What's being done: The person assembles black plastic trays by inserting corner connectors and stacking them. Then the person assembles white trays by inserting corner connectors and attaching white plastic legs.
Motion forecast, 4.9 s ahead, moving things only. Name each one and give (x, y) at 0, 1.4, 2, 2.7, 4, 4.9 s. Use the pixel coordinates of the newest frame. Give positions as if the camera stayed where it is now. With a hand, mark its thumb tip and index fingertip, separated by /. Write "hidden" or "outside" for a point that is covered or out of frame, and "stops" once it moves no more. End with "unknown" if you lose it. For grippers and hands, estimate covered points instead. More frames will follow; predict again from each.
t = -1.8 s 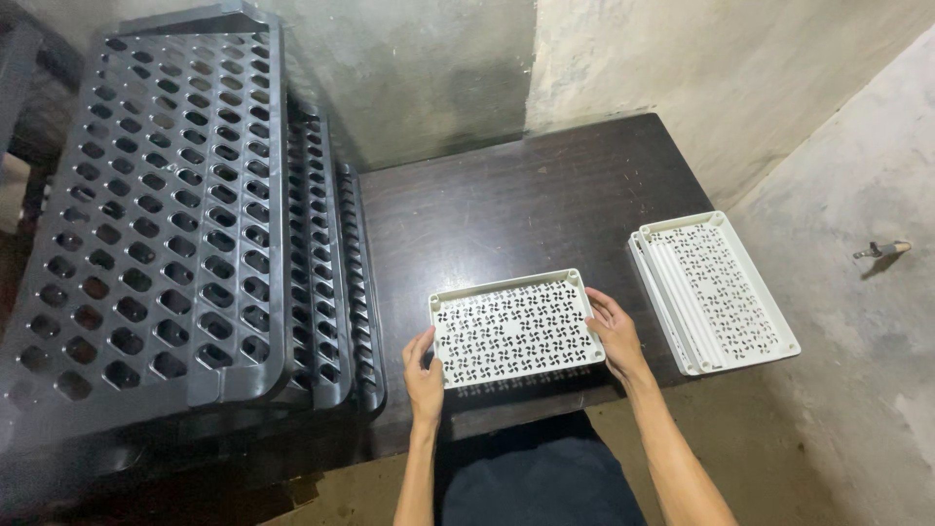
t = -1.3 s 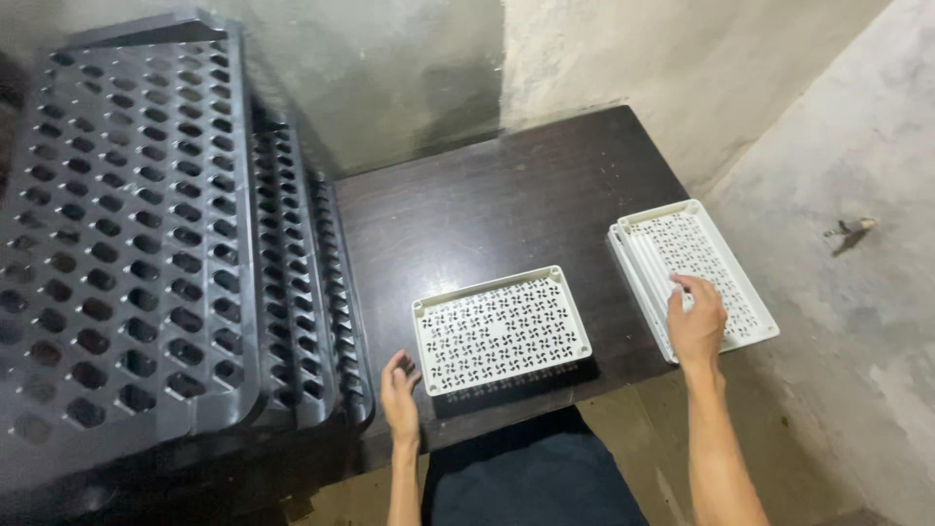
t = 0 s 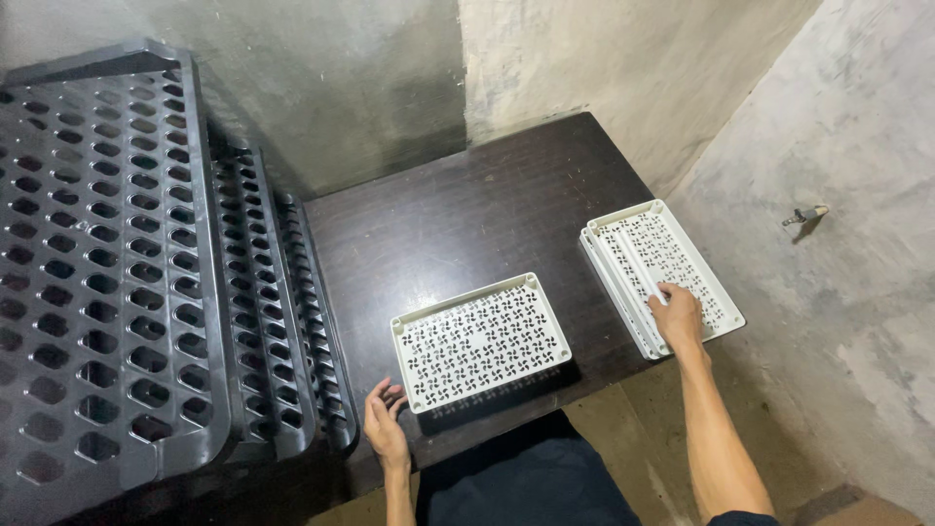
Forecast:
white plastic leg tube: hidden hidden hidden hidden (454, 351) (399, 272)
left hand: (373, 398)/(387, 380) (458, 360)/(455, 353) (470, 376)/(472, 361) (470, 402)/(473, 390) (410, 370)/(391, 352) (389, 318)/(377, 303)
right hand: (652, 296)/(660, 285) (527, 293)/(525, 280) (548, 305)/(546, 294) (640, 304)/(650, 289) (501, 346)/(490, 335) (385, 299)/(382, 290)

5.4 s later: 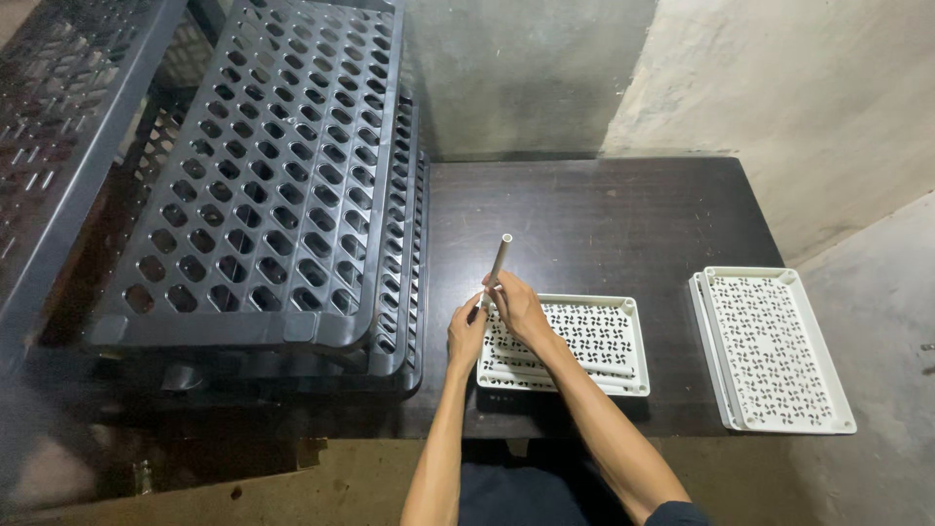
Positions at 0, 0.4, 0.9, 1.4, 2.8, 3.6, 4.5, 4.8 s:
white plastic leg tube: (495, 270) (486, 270) (487, 270) (482, 259) (480, 263) (474, 274) stops
left hand: (484, 310)/(480, 294) (484, 312)/(480, 296) (478, 303)/(472, 279) (490, 233)/(497, 228) (479, 228)/(493, 232) (472, 301)/(484, 300) (481, 317)/(484, 301) (482, 316)/(483, 296)
right hand: (491, 289)/(489, 279) (488, 291)/(485, 283) (487, 291)/(486, 282) (489, 293)/(487, 287) (559, 434)/(538, 388) (546, 412)/(542, 387) (466, 259)/(476, 237) (461, 243)/(458, 250)

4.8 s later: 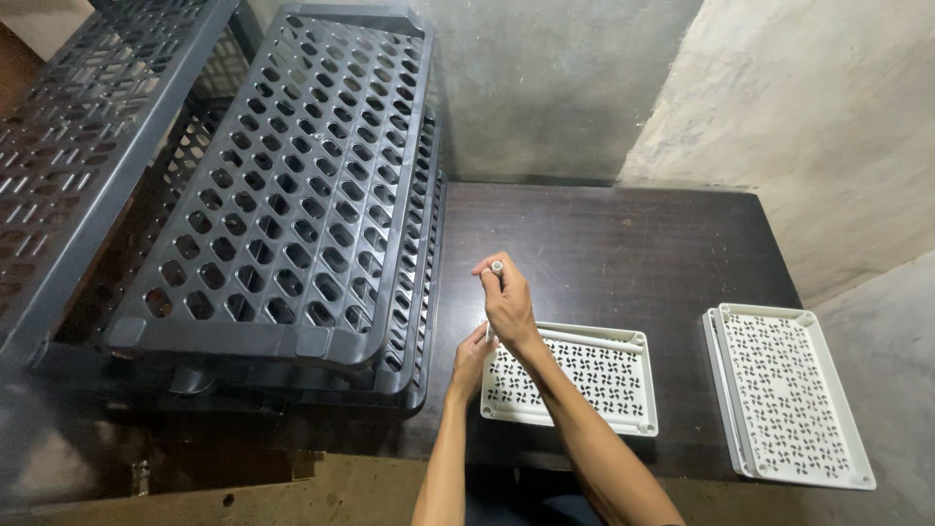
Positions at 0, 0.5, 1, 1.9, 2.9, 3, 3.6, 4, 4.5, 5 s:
white plastic leg tube: (564, 388) (564, 388) (564, 388) (558, 404) (659, 354) (695, 316) (703, 305) (702, 305) (698, 297) (686, 296)
right hand: (482, 267)/(478, 274) (497, 248)/(499, 285) (483, 263)/(504, 291) (558, 396)/(558, 389) (639, 354)/(637, 339) (681, 326)/(685, 314) (697, 308)/(703, 292) (701, 291)/(706, 275) (713, 269)/(702, 297) (718, 256)/(700, 290)

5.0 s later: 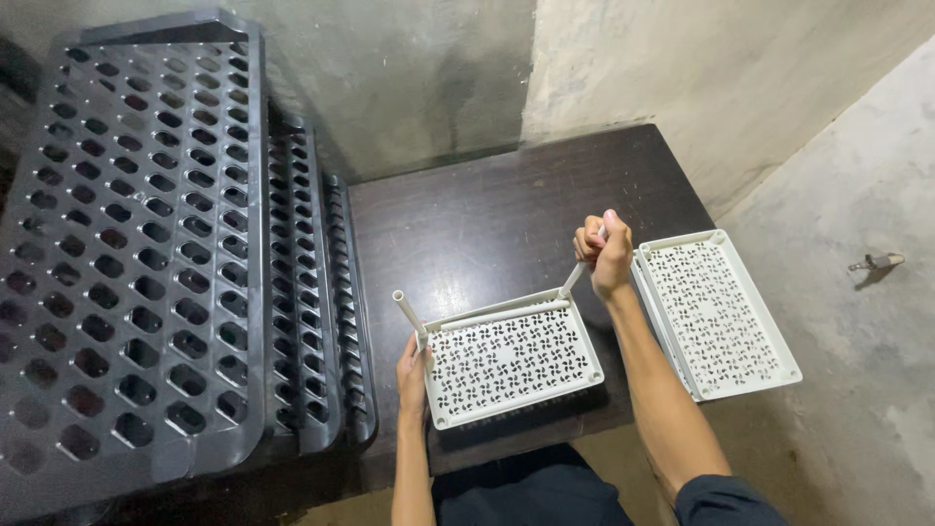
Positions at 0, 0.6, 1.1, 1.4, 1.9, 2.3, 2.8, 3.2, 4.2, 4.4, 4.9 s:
white plastic leg tube: (411, 317) (411, 317) (411, 317) (411, 317) (411, 317) (411, 317) (411, 317) (398, 314) (390, 312) stops
white plastic leg tube: (504, 314) (504, 314) (504, 314) (504, 314) (504, 314) (504, 314) (504, 314) (504, 314) (494, 315) (500, 313) (484, 341)
right hand: (611, 212)/(604, 248) (615, 217)/(606, 248) (603, 217)/(603, 253) (598, 215)/(595, 246) (594, 220)/(593, 254) (589, 217)/(592, 254) (583, 229)/(593, 237) (374, 300)/(368, 287) (477, 322)/(474, 311) (501, 338)/(493, 316) (508, 351)/(499, 336)

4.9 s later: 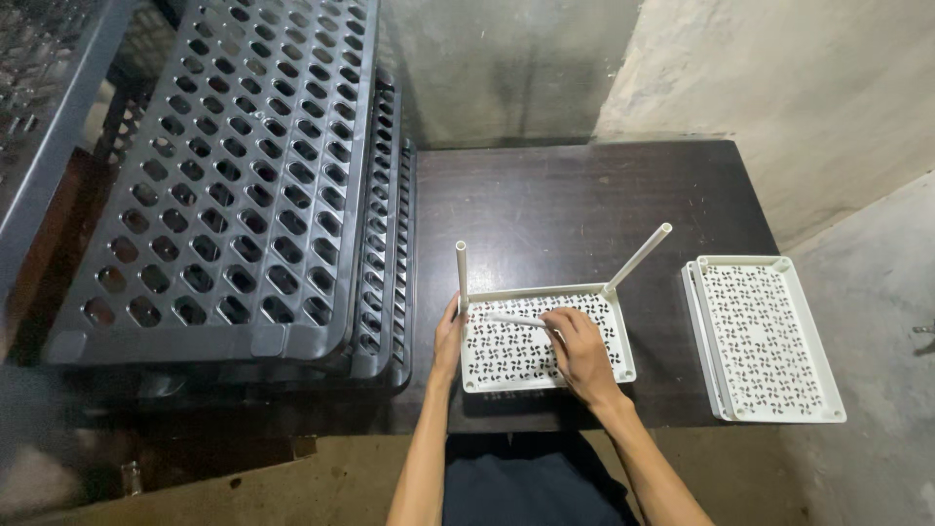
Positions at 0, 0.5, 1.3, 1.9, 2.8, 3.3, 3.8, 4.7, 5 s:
white plastic leg tube: (529, 321) (508, 357) (475, 364) (472, 371) (463, 360) stops
left hand: (466, 311)/(463, 292) (467, 310)/(469, 294) (440, 330)/(441, 313) (487, 382)/(481, 341) (486, 338)/(473, 366) (460, 333)/(474, 354) (468, 336)/(476, 360) (462, 337)/(475, 362) (471, 340)/(474, 367)
right hand: (553, 335)/(548, 319) (503, 369)/(500, 355) (477, 388)/(473, 374) (511, 395)/(504, 394) (513, 378)/(505, 369) stops

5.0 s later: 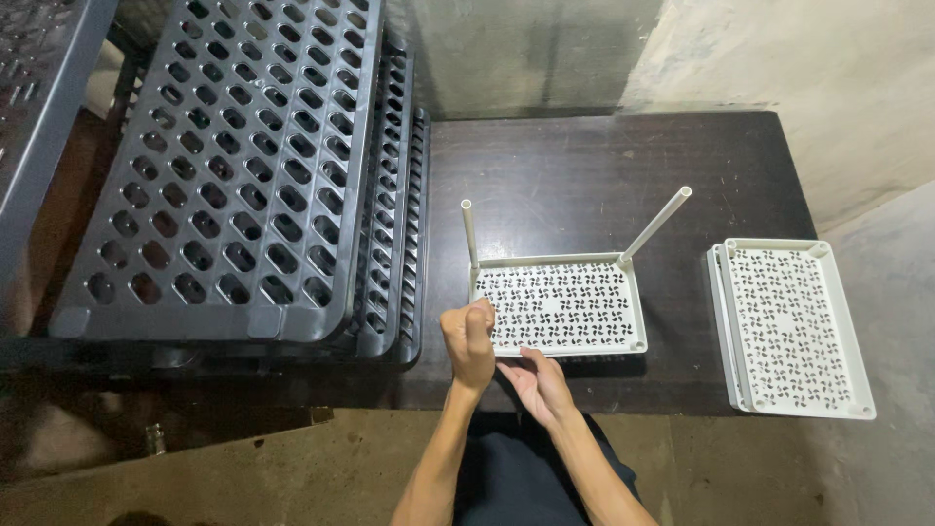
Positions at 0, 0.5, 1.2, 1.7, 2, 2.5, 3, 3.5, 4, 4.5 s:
white perforated tray: (558, 304) (557, 304) (559, 313) (559, 311) (563, 310) (563, 309) (547, 299) (551, 297) (536, 297) (535, 299)
white plastic leg tube: hidden hidden (555, 349) (654, 323) (682, 329) (686, 337) (664, 332) (665, 331) (663, 329) (660, 340)
left hand: (478, 308)/(480, 336) (479, 298)/(482, 327) (483, 304)/(485, 332) (480, 310)/(482, 330) (479, 305)/(485, 326) (469, 307)/(476, 330) (441, 291)/(464, 306) (537, 355)/(525, 336) (614, 355)/(603, 340) (615, 355)/(609, 342)
right hand: (524, 350)/(512, 341) (533, 373)/(529, 357) (557, 362)/(541, 342) (641, 329)/(642, 313) (669, 329)/(677, 317) (669, 337)/(677, 326) (648, 335)/(656, 319) (680, 316)/(673, 296) (684, 308)/(670, 301) (688, 313)/(672, 346)

